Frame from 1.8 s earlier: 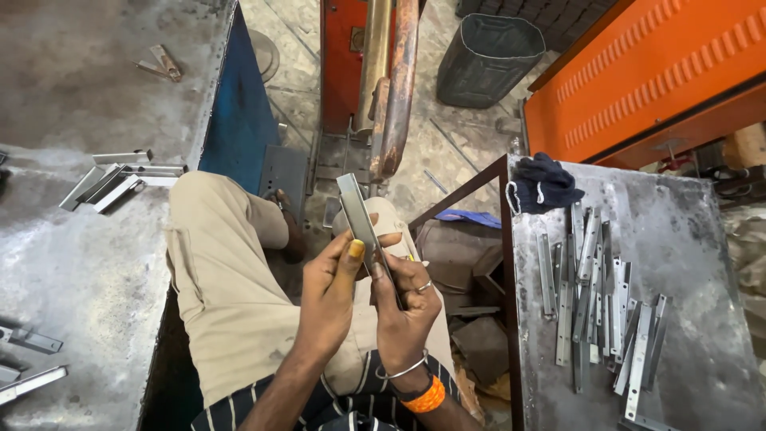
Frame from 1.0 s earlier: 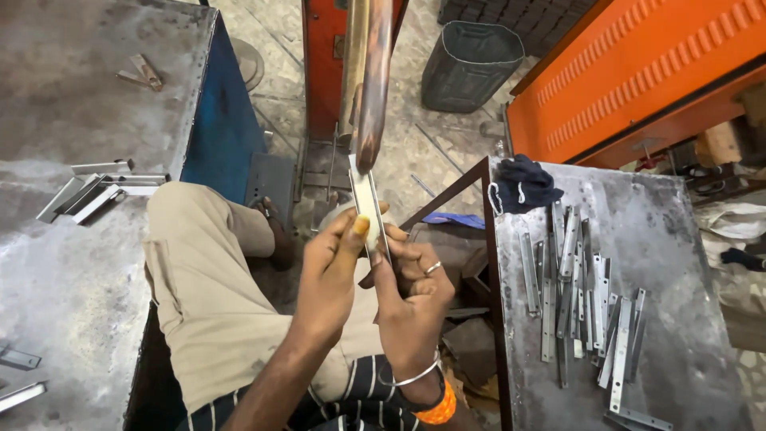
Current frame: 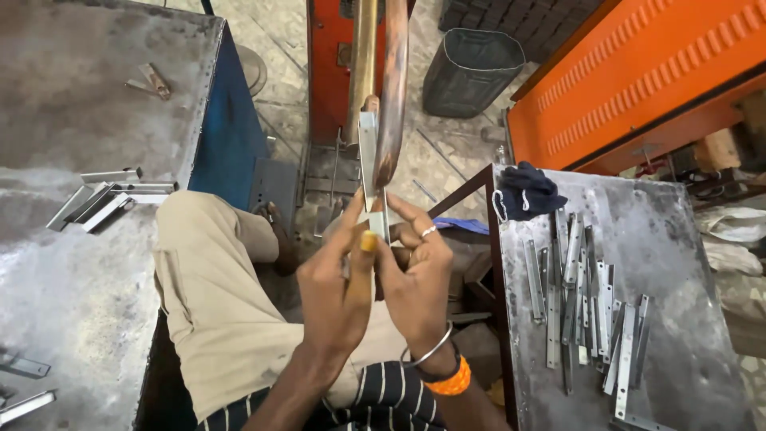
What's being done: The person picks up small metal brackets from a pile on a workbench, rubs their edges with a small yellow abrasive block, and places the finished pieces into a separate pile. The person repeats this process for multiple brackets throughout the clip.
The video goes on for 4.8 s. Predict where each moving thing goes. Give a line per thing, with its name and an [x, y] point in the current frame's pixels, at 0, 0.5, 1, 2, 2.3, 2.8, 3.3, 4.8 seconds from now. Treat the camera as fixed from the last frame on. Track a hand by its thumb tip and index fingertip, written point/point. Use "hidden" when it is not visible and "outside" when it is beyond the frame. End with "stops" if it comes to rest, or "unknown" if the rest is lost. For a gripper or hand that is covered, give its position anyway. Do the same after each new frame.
long metal channel bracket: [372, 182] [368, 175] [381, 208] outside outside outside outside hidden
short metal channel piece: [105, 212] [105, 212] [105, 212] [105, 212] [105, 212] [115, 210] [172, 211] [408, 259]
left hand: [369, 234]/[357, 194] [382, 244]/[356, 193] [365, 271]/[355, 230] outside [41, 304]/[34, 306] [107, 224]/[106, 222] [162, 212]/[166, 210] [396, 262]/[406, 248]
right hand: [372, 239]/[385, 196] [373, 238]/[386, 199] [379, 266]/[391, 229] [300, 314]/[299, 297] [297, 316]/[297, 299] [303, 305]/[302, 288] [288, 277]/[290, 253] [528, 279]/[534, 281]

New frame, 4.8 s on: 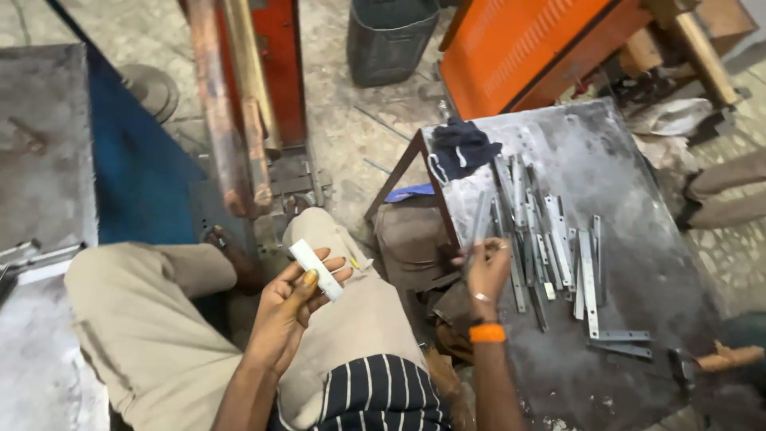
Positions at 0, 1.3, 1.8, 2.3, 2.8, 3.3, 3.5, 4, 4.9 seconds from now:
long metal channel bracket: [476, 233] [211, 299] [214, 297] [219, 294] [203, 305] [213, 302] [227, 296] [233, 263] [181, 213]
left hand: [311, 273]/[325, 253] [236, 304]/[253, 275] [239, 303]/[259, 273] [249, 302]/[268, 273] [227, 300]/[249, 272] [242, 304]/[269, 279] [257, 302]/[280, 276] [248, 262]/[221, 223] [224, 272]/[203, 227]
right hand: [472, 242]/[479, 242] [270, 323]/[268, 298] [276, 321]/[276, 297] [281, 319]/[280, 295] [267, 333]/[263, 302] [280, 322]/[280, 303] [290, 322]/[292, 302] [286, 289]/[290, 272] [255, 262]/[261, 207]

